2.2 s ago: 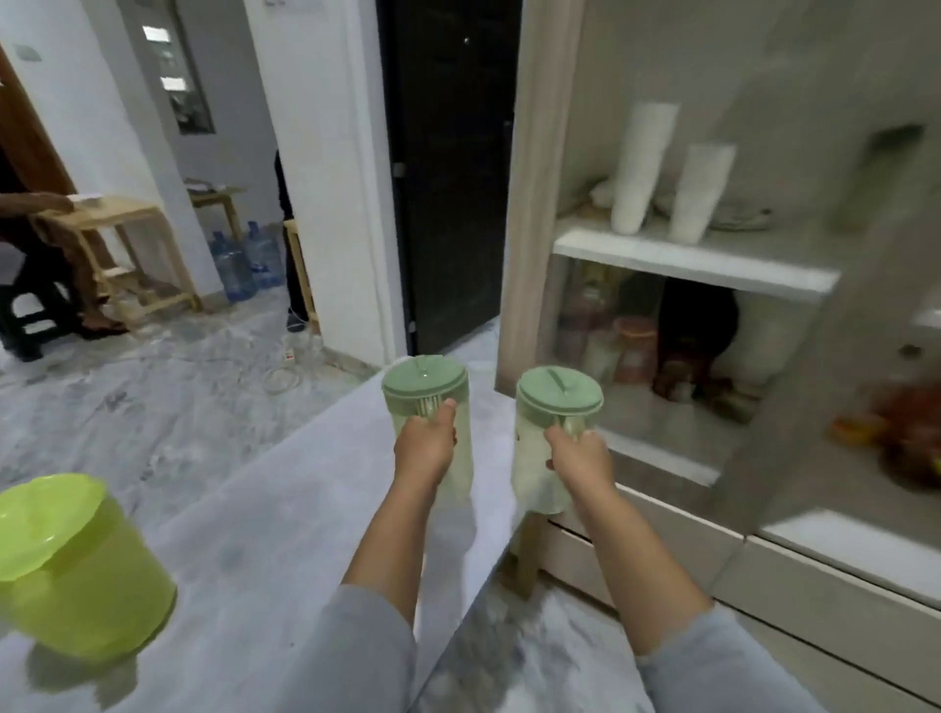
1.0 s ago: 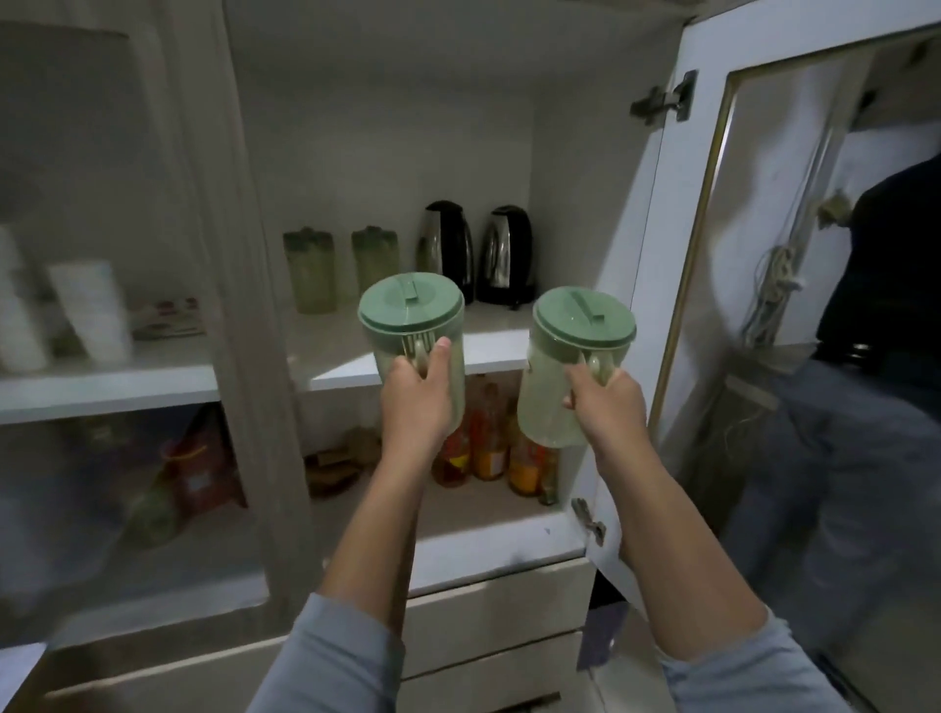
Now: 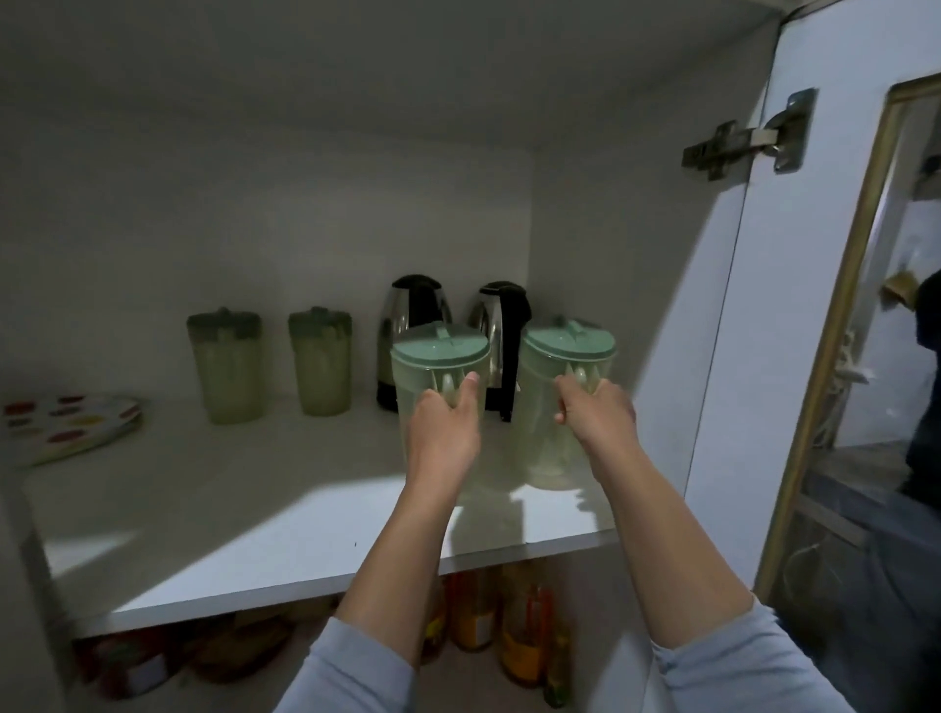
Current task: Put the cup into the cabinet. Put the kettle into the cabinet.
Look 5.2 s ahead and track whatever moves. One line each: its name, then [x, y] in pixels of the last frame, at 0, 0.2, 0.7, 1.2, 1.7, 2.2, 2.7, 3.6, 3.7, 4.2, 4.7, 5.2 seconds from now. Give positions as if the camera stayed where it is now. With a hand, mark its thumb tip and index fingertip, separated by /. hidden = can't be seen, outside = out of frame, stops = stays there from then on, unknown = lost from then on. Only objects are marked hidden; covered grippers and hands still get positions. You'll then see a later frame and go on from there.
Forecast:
pale green lidded pitcher: [441, 404] [457, 403] [460, 402] [443, 408] stops
left hand: [468, 369]/[454, 404] [483, 369]/[470, 415] [488, 361]/[475, 401] [412, 389]/[411, 400] [312, 494]/[310, 472] outside unknown
right hand: [561, 376]/[562, 393] [558, 379]/[557, 399] [563, 380]/[569, 390] [607, 400]/[620, 394] [551, 510]/[559, 489] [272, 611]/[283, 566] unknown

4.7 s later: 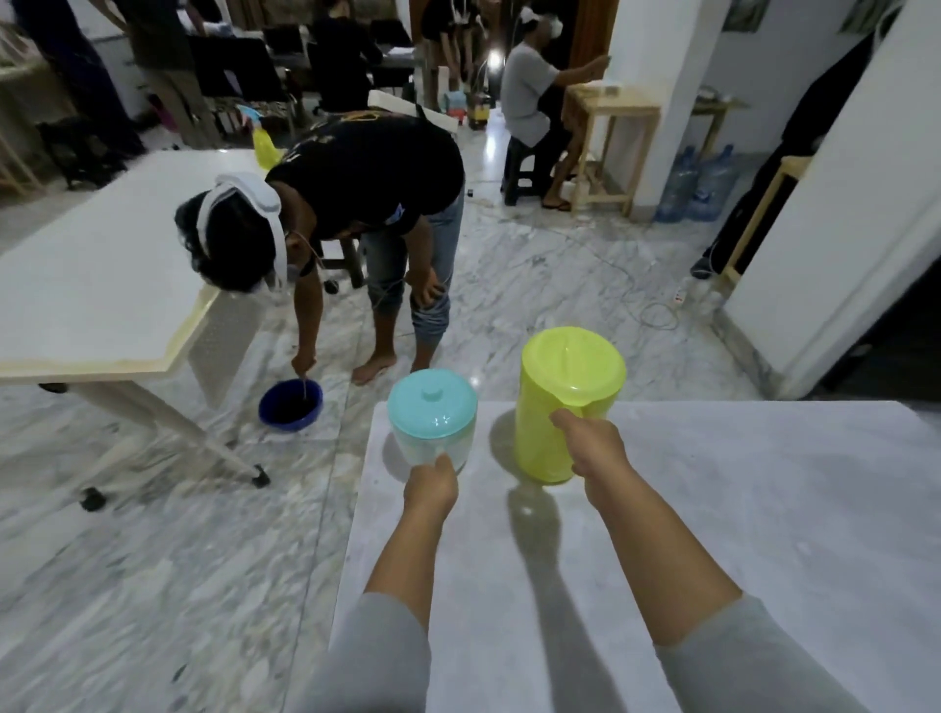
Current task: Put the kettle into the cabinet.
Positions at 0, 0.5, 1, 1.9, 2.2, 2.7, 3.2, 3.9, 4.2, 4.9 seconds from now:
tall lime-green pitcher: [565, 403] [586, 441] outside hidden hidden hidden hidden hidden hidden hidden
clear jug with blue lid: [434, 422] [440, 424] [720, 498] hidden hidden hidden hidden hidden hidden hidden
left hand: [440, 451]/[431, 473] [449, 441]/[460, 457] [731, 509]/[726, 519] unknown
right hand: [553, 412]/[557, 422] [596, 422]/[591, 442] outside unknown

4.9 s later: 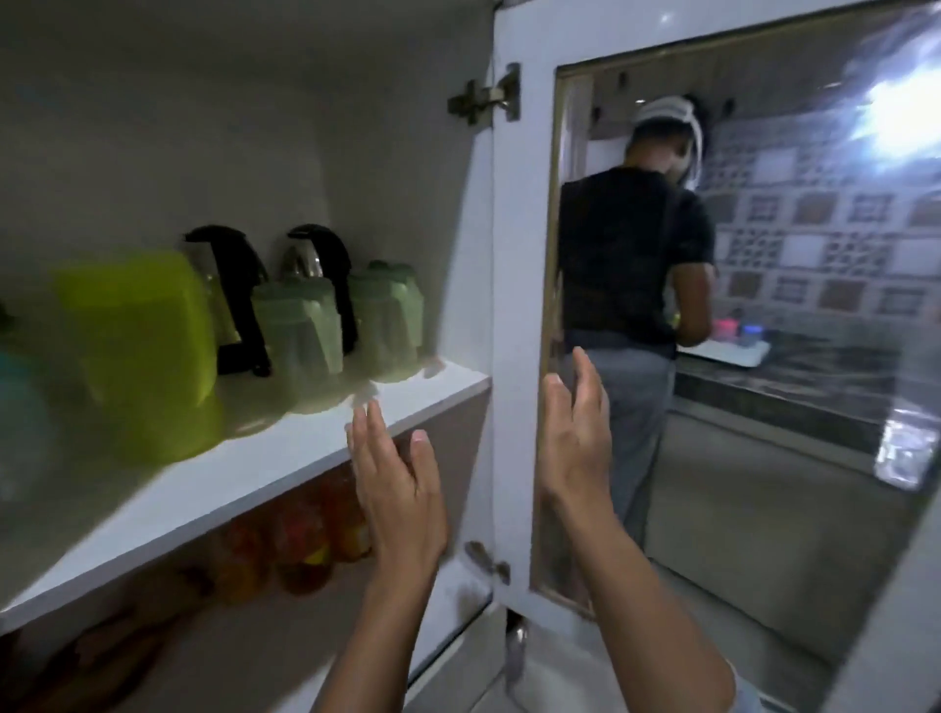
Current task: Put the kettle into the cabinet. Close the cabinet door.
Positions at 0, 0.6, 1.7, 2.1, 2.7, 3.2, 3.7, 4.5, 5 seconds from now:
wood-framed glass cabinet door: [728, 368] [728, 368] [760, 371] [807, 425] [701, 586] [503, 484] [417, 418] [253, 390] [263, 414]
left hand: [414, 432]/[367, 392] [890, 357]/[821, 310] outside outside unknown
right hand: [551, 372]/[573, 341] outside outside outside unknown

